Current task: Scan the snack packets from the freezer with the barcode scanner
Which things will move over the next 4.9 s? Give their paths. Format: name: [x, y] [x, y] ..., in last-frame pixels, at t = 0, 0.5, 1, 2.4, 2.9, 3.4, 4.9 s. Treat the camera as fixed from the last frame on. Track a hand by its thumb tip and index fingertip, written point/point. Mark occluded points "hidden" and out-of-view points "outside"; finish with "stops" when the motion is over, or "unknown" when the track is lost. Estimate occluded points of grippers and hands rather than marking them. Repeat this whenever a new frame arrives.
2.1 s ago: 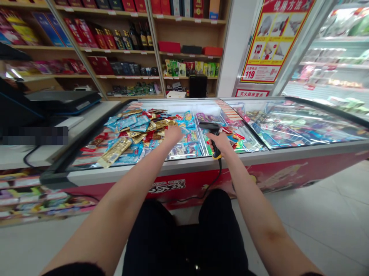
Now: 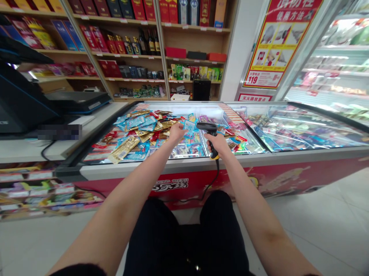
black and yellow barcode scanner: [211, 132] [236, 133] [228, 134] [191, 138] [191, 139] [192, 139] [223, 133]
blue snack packet: [189, 126] [211, 129] [207, 131] hidden hidden hidden hidden
gold snack packet: hidden hidden hidden hidden [168, 133] [169, 132] [207, 133]
left hand: [187, 131]/[184, 129] [209, 133]/[206, 126] [204, 133]/[204, 130] unknown
right hand: [204, 136]/[208, 140] [228, 134]/[232, 138] [222, 136]/[226, 140] [183, 142]/[188, 144] [184, 144]/[188, 145] [185, 145]/[189, 146] [216, 136]/[220, 140]

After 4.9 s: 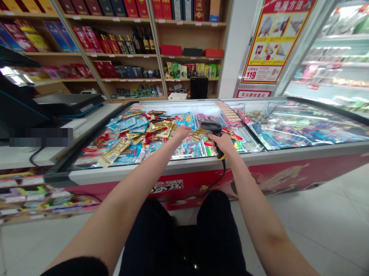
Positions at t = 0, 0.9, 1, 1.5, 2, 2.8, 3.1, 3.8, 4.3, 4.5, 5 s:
black and yellow barcode scanner: [216, 133] [206, 132] [202, 133] [187, 134] [185, 136] [184, 136] [186, 135] [192, 135] [216, 131] [223, 131] [217, 132]
blue snack packet: hidden hidden hidden [136, 123] [148, 132] [156, 132] [159, 129] [166, 130] [196, 126] [209, 125] [207, 130]
left hand: [194, 134]/[193, 131] [184, 132]/[183, 129] [175, 129]/[175, 127] [130, 125]/[129, 125] [152, 137]/[147, 127] [159, 131]/[155, 130] [166, 126]/[158, 127] [170, 127]/[165, 127] [198, 127]/[191, 124] [206, 128]/[204, 125] [186, 128]/[187, 124]
right hand: [209, 136]/[213, 140] [200, 137]/[204, 140] [196, 137]/[200, 140] [182, 139]/[186, 141] [179, 141]/[183, 144] [179, 142]/[183, 143] [180, 141]/[185, 142] [186, 141]/[190, 142] [209, 134]/[214, 137] [215, 133]/[221, 136] [211, 136]/[216, 138]

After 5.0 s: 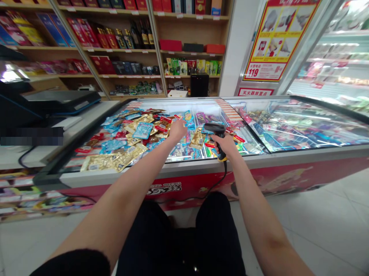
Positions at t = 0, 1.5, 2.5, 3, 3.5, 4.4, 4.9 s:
black and yellow barcode scanner: [218, 133] [172, 139] [183, 137] [212, 134] [234, 133] [201, 136] [192, 137]
blue snack packet: [143, 130] [145, 128] [156, 127] [189, 124] [215, 128] stops
left hand: [185, 128]/[186, 124] [150, 125]/[141, 126] [162, 127]/[153, 127] [190, 126]/[182, 124] [206, 126]/[207, 123] [181, 142]/[177, 132] [180, 144]/[176, 138]
right hand: [211, 137]/[216, 139] [166, 144]/[170, 147] [176, 143]/[181, 147] [204, 138]/[209, 141] [225, 135]/[231, 139] [195, 141]/[199, 144] [185, 143]/[189, 144]

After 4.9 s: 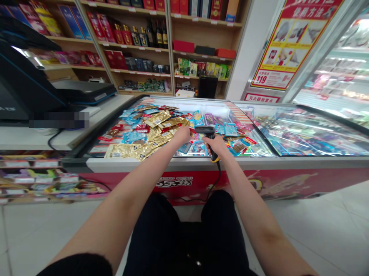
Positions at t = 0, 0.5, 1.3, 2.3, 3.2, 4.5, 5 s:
black and yellow barcode scanner: [209, 134] [212, 135] [207, 134] [206, 134] [252, 133] [195, 137] [195, 137]
red snack packet: [192, 131] [195, 131] [182, 116] [180, 115] [231, 123] hidden hidden
left hand: [194, 141]/[190, 134] [194, 136]/[192, 132] [186, 124]/[183, 125] [184, 124]/[181, 125] [229, 127]/[226, 122] [164, 142]/[160, 137] [166, 138]/[165, 129]
right hand: [202, 139]/[206, 141] [205, 139]/[209, 141] [200, 138]/[205, 140] [199, 139]/[204, 142] [243, 135]/[248, 138] [189, 142]/[193, 144] [188, 142]/[194, 145]

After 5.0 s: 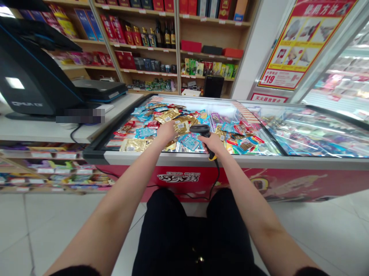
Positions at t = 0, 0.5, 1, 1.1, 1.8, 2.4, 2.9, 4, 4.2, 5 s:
black and yellow barcode scanner: [205, 133] [208, 130] [214, 130] [216, 130] [242, 130] [253, 131] [226, 133] [209, 135] stops
gold snack packet: [180, 128] [183, 124] [190, 123] [191, 123] [217, 121] [229, 121] hidden hidden hidden hidden
blue snack packet: [189, 142] [189, 142] [189, 142] [189, 142] hidden hidden hidden [186, 133] [184, 127] [184, 125]
left hand: [176, 134]/[174, 126] [181, 127]/[180, 122] [185, 127]/[186, 122] [187, 127]/[188, 122] [214, 124]/[211, 121] [222, 126]/[223, 122] [200, 129]/[201, 126] [187, 134]/[184, 126] [186, 126]/[181, 123] [185, 123]/[180, 120]
right hand: [197, 138]/[203, 141] [200, 136]/[206, 138] [206, 136]/[212, 138] [209, 136]/[214, 138] [233, 133]/[239, 137] [244, 132]/[250, 136] [219, 136]/[224, 138] [201, 139]/[206, 140] stops

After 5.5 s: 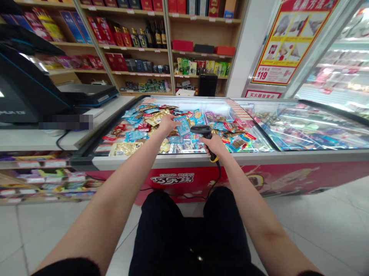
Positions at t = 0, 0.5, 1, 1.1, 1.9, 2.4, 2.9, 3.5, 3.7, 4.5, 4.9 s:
black and yellow barcode scanner: [206, 134] [238, 130] [238, 133] [236, 133] [190, 138] [185, 138] [190, 134] [197, 133] [200, 133] [216, 131] [220, 131]
blue snack packet: [182, 126] [218, 128] [216, 143] [216, 143] [216, 143] [216, 143] [216, 143] hidden hidden hidden hidden
gold snack packet: hidden hidden hidden hidden [157, 146] [160, 139] [168, 132] [175, 130] [177, 129] [190, 127] [193, 126]
left hand: [186, 124]/[180, 121] [218, 128]/[213, 123] [215, 137]/[214, 129] [213, 136]/[212, 129] [161, 146]/[158, 136] [156, 149]/[154, 140] [163, 136]/[164, 132] [171, 134]/[171, 129] [173, 133]/[173, 129] [186, 130]/[187, 126] [190, 129]/[190, 124]
right hand: [199, 140]/[204, 141] [230, 133]/[235, 136] [230, 136]/[235, 139] [228, 136]/[233, 139] [183, 143]/[188, 145] [179, 144]/[183, 145] [184, 139]/[189, 142] [191, 139]/[196, 144] [193, 139]/[198, 142] [209, 136]/[213, 139] [213, 135]/[218, 138]

